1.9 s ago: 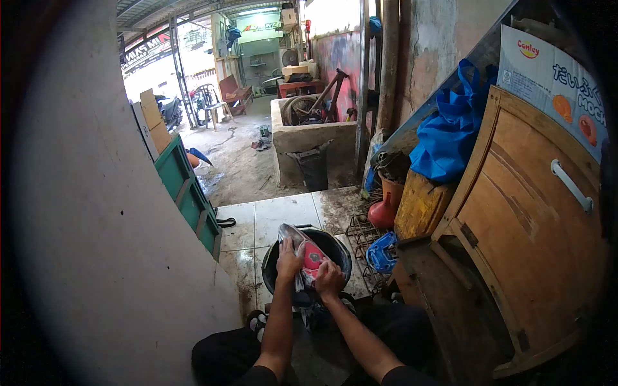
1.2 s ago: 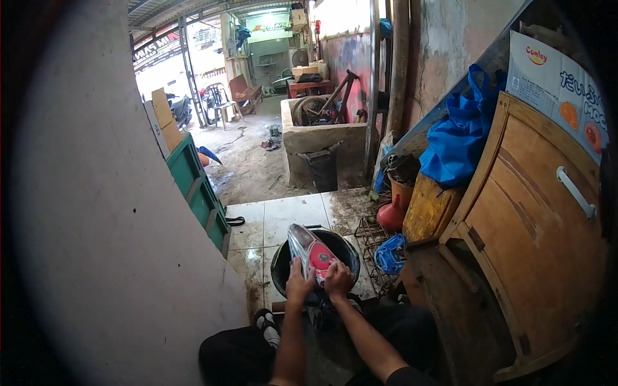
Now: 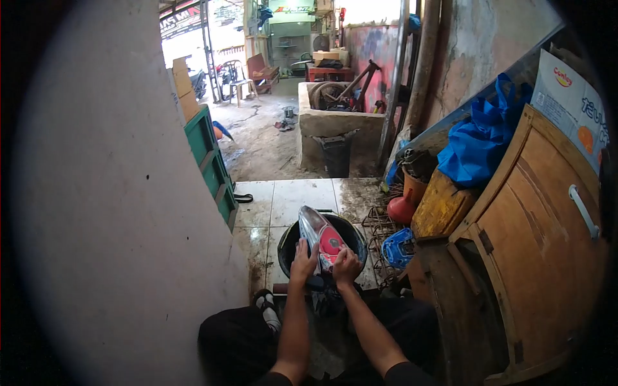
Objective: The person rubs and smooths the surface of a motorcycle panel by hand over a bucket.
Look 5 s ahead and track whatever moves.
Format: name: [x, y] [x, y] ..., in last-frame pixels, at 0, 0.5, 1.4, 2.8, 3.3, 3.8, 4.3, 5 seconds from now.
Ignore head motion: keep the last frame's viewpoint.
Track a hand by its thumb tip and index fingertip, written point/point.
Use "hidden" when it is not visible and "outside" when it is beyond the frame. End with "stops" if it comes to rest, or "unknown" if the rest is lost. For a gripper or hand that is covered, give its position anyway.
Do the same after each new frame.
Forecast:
left hand: [317, 245]/[302, 239] [314, 246]/[301, 240] [312, 256]/[300, 250] [311, 260]/[302, 253] [321, 259]/[310, 252] [319, 258]/[311, 249] [313, 257]/[300, 253] [322, 263]/[317, 254]

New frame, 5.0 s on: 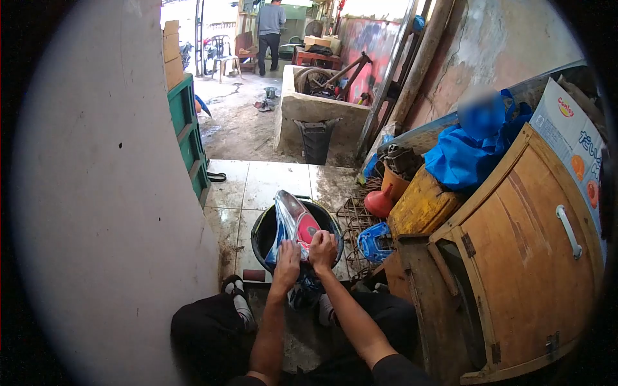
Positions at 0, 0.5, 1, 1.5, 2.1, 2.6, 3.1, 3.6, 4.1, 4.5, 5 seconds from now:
left hand: [299, 253]/[294, 242] [301, 249]/[291, 241] [292, 248]/[282, 239] [287, 244]/[279, 238] [278, 248]/[273, 241] [278, 249]/[272, 242] [291, 253]/[283, 242] [296, 251]/[286, 242] [296, 250]/[285, 243] [299, 251]/[287, 241] [298, 251]/[290, 240]

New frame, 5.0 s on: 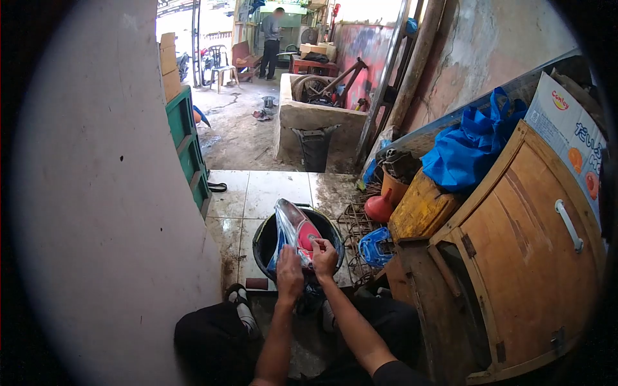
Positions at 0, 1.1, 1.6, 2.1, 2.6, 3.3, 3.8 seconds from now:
left hand: [299, 258]/[290, 247] [292, 258]/[282, 248] [289, 258]/[283, 249] [299, 259]/[288, 246] [301, 257]/[293, 246] [293, 259]/[277, 250] [290, 254]/[282, 245]

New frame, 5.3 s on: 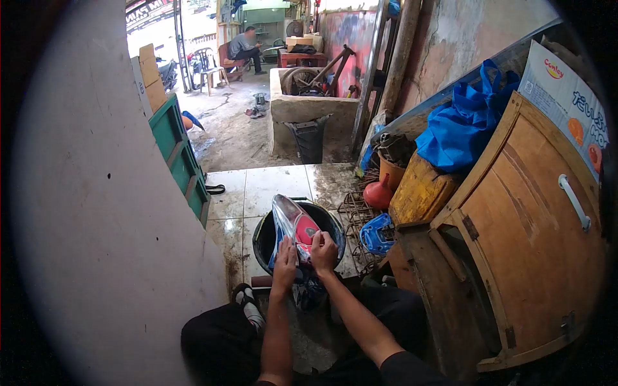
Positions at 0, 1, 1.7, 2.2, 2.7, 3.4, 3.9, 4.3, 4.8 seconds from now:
left hand: [291, 248]/[286, 238] [283, 244]/[274, 237] [294, 247]/[285, 237] [292, 246]/[283, 237] [295, 247]/[286, 239] [275, 254]/[273, 247] [280, 254]/[277, 247] [280, 261]/[274, 252] [288, 260]/[282, 250]

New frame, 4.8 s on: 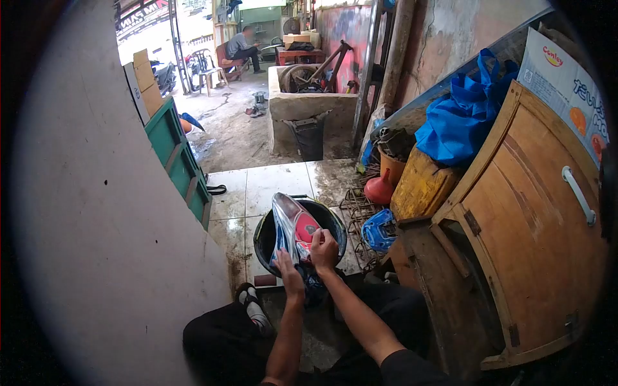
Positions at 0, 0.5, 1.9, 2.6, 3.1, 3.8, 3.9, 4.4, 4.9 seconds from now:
left hand: [288, 259]/[283, 248] [297, 252]/[282, 245] [295, 233]/[284, 221] [287, 230]/[276, 225] [296, 233]/[284, 225] [290, 231]/[276, 225] [303, 237]/[284, 227] [297, 235]/[282, 226] [286, 243]/[274, 238]

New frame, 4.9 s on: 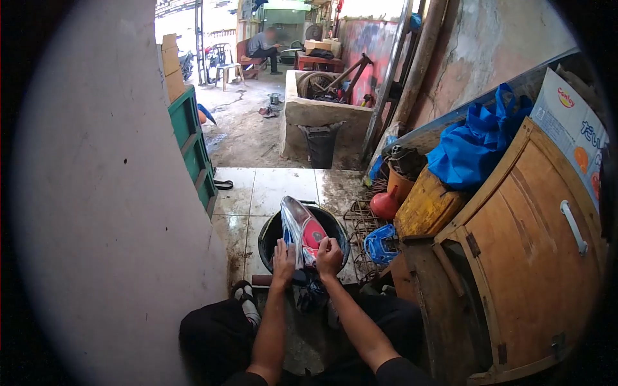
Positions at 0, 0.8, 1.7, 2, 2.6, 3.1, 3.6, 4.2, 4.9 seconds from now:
left hand: [292, 246]/[280, 239] [285, 248]/[277, 241] [296, 248]/[283, 239] [294, 251]/[283, 241] [284, 249]/[278, 243] [291, 249]/[282, 240] [298, 248]/[289, 241] [309, 251]/[294, 240] [284, 254]/[281, 246]

